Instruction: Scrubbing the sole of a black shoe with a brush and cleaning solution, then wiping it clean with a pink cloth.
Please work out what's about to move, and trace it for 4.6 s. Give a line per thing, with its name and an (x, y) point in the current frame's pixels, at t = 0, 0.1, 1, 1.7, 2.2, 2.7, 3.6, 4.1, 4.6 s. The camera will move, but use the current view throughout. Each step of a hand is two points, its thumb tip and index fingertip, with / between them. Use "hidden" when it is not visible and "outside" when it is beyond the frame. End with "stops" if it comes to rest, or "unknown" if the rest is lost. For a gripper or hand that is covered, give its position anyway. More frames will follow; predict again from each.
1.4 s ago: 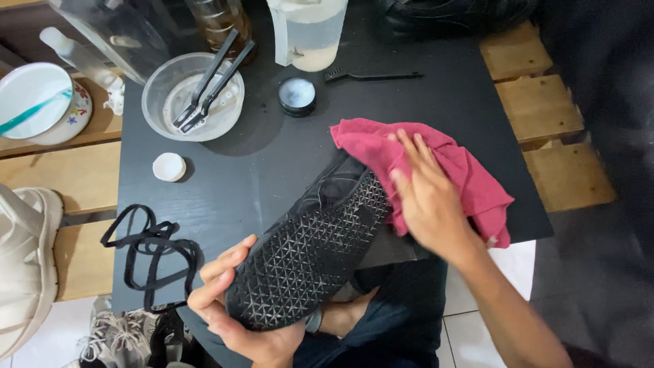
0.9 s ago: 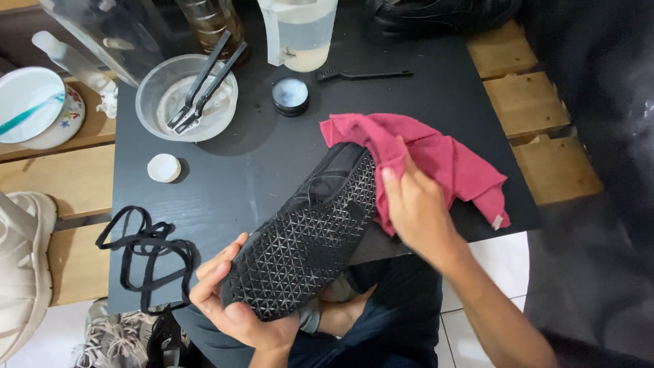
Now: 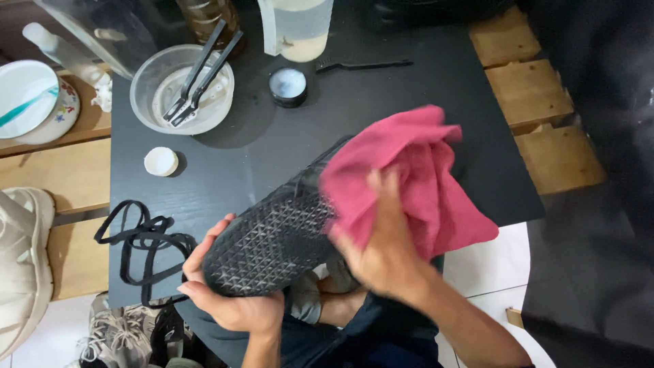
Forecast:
black shoe with patterned sole: (281, 230) (270, 242) (163, 275) (121, 311) (139, 299) (218, 277) (274, 224) (296, 195) (294, 191)
pink cloth: (407, 184) (371, 197) (433, 151) (266, 263) (356, 250) (604, 169) (451, 158) stops
black-handled cleaning brush: (197, 68) (197, 68) (197, 68) (197, 68) (197, 68) (197, 68) (197, 68) (199, 82) (187, 58)
left hand: (186, 289)/(214, 246) (192, 292)/(220, 249) outside outside outside outside/(147, 360) (280, 309)/(258, 275) (305, 259)/(285, 227) (305, 256)/(279, 220)
right hand: (328, 239)/(343, 206) (286, 307)/(294, 236) (414, 154)/(424, 137) (253, 282)/(242, 225) (363, 270)/(367, 225) (615, 174)/(625, 155) (334, 187)/(319, 194) (229, 90)/(214, 85) (218, 70)/(205, 59)

